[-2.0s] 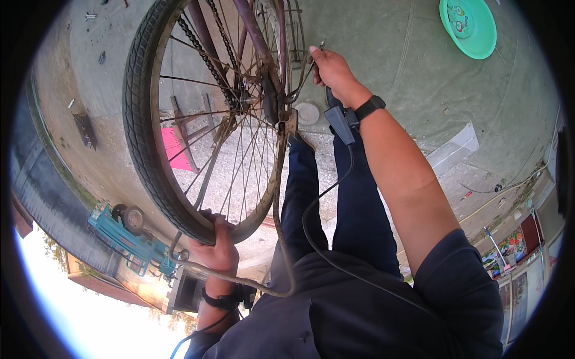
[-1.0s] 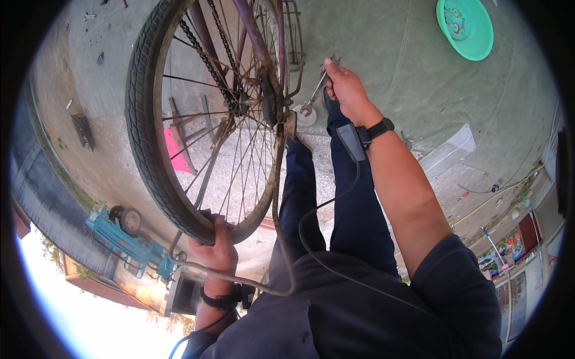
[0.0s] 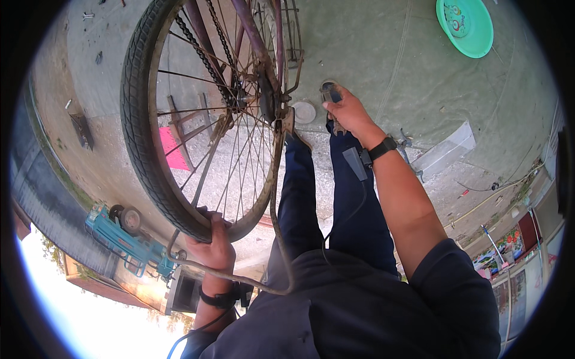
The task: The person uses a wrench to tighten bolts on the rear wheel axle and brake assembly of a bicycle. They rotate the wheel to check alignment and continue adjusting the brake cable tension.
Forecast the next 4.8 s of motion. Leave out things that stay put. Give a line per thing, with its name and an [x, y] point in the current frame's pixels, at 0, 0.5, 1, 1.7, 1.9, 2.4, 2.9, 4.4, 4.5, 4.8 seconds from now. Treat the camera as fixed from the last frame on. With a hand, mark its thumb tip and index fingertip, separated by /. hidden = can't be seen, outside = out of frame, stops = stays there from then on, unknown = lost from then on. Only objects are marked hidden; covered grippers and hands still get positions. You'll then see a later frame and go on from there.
silver open-end wrench: [331, 109] [339, 80] [327, 73] [308, 75] [307, 75] [305, 71] [310, 46] hidden hidden hidden
purple bicycle: [243, 92] [242, 94] [242, 96] [241, 96] [241, 96] [242, 97] [241, 94] [226, 85] stops
left hand: [216, 216]/[205, 208] [217, 216]/[204, 208] [218, 216]/[206, 209] [217, 217]/[207, 210] [219, 217]/[207, 210] [217, 219]/[208, 210] [223, 216]/[213, 209] [231, 212]/[220, 212] stops
right hand: [325, 100]/[327, 97] [336, 73]/[334, 75] [324, 64]/[319, 74] [306, 64]/[306, 77] [304, 66]/[305, 78] [295, 71]/[297, 78] [299, 42]/[291, 48] outside/[233, 20] outside/[234, 20] outside/[239, 18]

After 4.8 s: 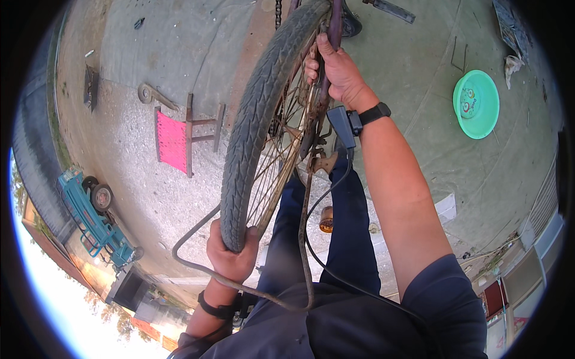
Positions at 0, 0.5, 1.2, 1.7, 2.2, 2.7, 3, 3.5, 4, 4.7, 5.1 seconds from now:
purple bicycle: [291, 112] [288, 116] [290, 119] [292, 110] [292, 105] [292, 122] [291, 126] [299, 112] [291, 122] [288, 108] [292, 115]
left hand: [251, 229]/[237, 224] [254, 235]/[240, 221] [259, 240]/[255, 235] [259, 238]/[256, 235] [260, 235]/[257, 234] [261, 232]/[251, 231] [259, 229]/[246, 225] [249, 231]/[237, 232] [248, 233]/[233, 236] [317, 188]/[306, 186] [320, 159]/[299, 162]
right hand: [321, 35]/[314, 56] [318, 34]/[315, 55] [317, 35]/[316, 52] [317, 36]/[315, 55] [307, 51]/[310, 60] [309, 46]/[311, 55] [311, 42]/[313, 50] [331, 31]/[310, 55] [329, 24]/[317, 49] [321, 20]/[317, 45] [313, 19]/[310, 42]

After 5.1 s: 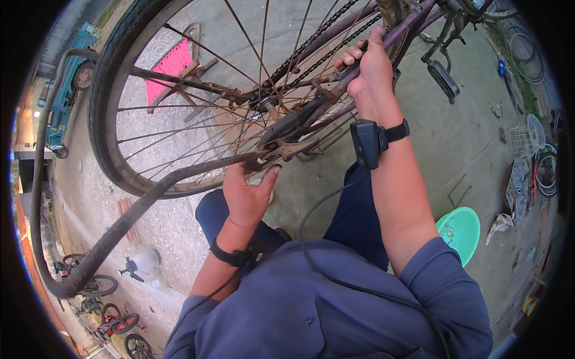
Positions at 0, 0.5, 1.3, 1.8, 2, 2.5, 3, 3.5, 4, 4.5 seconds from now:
silver open-end wrench: hidden hidden [378, 98] [348, 131] [343, 131] [325, 127] [320, 131] [333, 128] [323, 116] [322, 113]
purple bicycle: [292, 90] [291, 85] [288, 91] [287, 94] [286, 94] stops
left hand: [277, 169]/[253, 156] [270, 156]/[261, 136] stops
right hand: [380, 28]/[362, 45] [378, 28]/[361, 44] [394, 72]/[373, 75] [363, 119]/[348, 122] [356, 119]/[344, 121] [318, 133]/[318, 130] [335, 119]/[327, 124] [344, 117]/[337, 120] [307, 126]/[315, 123] [308, 125]/[310, 123]

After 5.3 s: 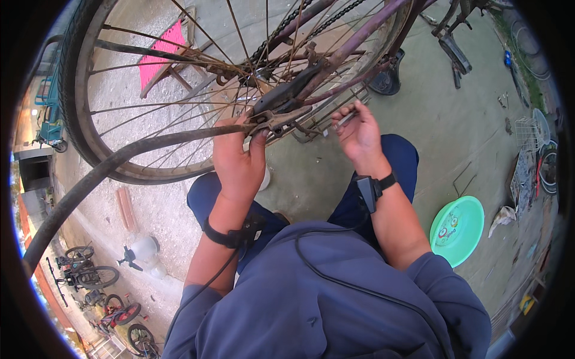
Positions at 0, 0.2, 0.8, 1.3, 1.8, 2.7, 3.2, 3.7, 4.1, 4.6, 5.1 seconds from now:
silver open-end wrench: [346, 119] [378, 83] [371, 93] [346, 113] [319, 139] [374, 97] hidden hidden hidden hidden hidden
purple bicycle: [279, 66] [277, 61] [278, 62] [274, 68] [271, 67] [272, 63] [293, 55] [291, 58] [290, 57] [294, 54] [295, 53]
left hand: [261, 132]/[252, 115] [263, 134]/[251, 113] [263, 135]/[253, 113] [266, 131]/[254, 111] [263, 132]/[255, 114] [265, 134]/[254, 113] [264, 136]/[254, 113] [267, 135]/[253, 115] [267, 137]/[254, 114] [267, 136]/[254, 114] [262, 146]/[251, 118]
right hand: [356, 99]/[349, 104] [390, 65]/[380, 71] [363, 92]/[361, 91] [341, 118]/[336, 114] [309, 142]/[308, 133] [397, 74]/[385, 80] [376, 22]/[371, 25] [378, 15]/[375, 20] [375, 9]/[376, 15] [376, 18]/[374, 25] [374, 21]/[373, 30]

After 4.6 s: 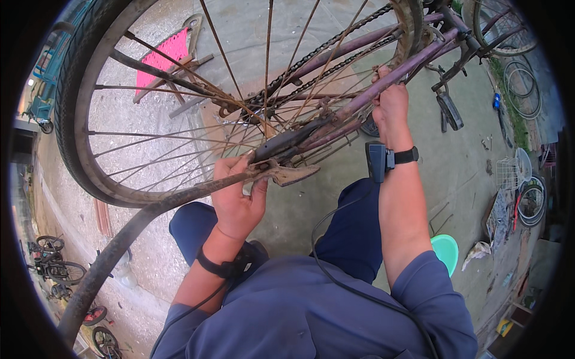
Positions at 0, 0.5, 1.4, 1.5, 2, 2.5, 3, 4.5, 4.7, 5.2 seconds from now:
silver open-end wrench: hidden hidden [409, 234] [411, 250] outside [240, 351] [139, 316] hidden hidden [123, 233]
purple bicycle: [301, 97] [303, 97] [350, 76] [350, 76] [350, 76] [350, 76] [350, 76] [320, 81] [321, 83] [342, 142]
left hand: [263, 176]/[254, 153] [256, 183]/[250, 156] [163, 287]/[158, 266] [145, 275]/[143, 257] [83, 199]/[91, 192] [86, 129]/[95, 135] [129, 36]/[132, 48] [386, 26]/[391, 86] [390, 25]/[398, 86] [404, 52]/[402, 91]
right hand: [383, 66]/[378, 73] [380, 70]/[377, 78] [403, 192]/[391, 196] [405, 207]/[395, 211] [301, 337]/[295, 331] [266, 335]/[261, 326] [170, 324]/[166, 308] [154, 253]/[162, 247] [152, 254]/[158, 249] [107, 247]/[120, 246]

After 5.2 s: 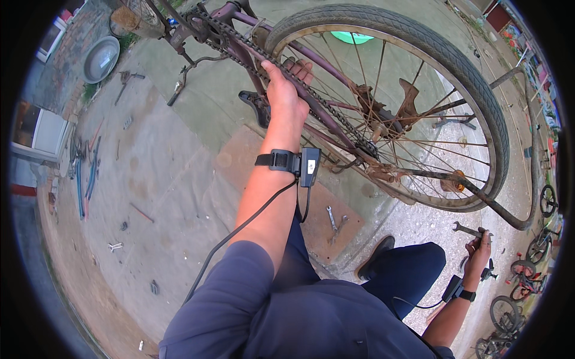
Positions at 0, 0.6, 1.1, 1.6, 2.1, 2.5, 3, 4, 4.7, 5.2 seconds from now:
silver open-end wrench: [471, 232] [471, 227] [473, 229] [469, 220] hidden hidden hidden hidden hidden hidden
purple bicycle: [337, 103] [337, 106] [337, 108] [345, 111] [347, 111] [349, 113] [344, 112] [336, 106] [344, 111] [359, 115]
left hand: [261, 64]/[294, 63] [261, 64]/[292, 63] [258, 63]/[289, 62] [258, 64]/[286, 63] [257, 64]/[286, 62] [256, 63]/[285, 62] [257, 67]/[282, 65] [298, 80]/[291, 83] [294, 86]/[268, 80] [361, 108]/[348, 89]
right hand: [488, 231]/[480, 228] [488, 230]/[480, 225] [491, 224]/[485, 219] [490, 202]/[479, 197] [482, 204]/[478, 197] [479, 207]/[478, 197] [479, 203]/[479, 196] [482, 197]/[477, 191] stops

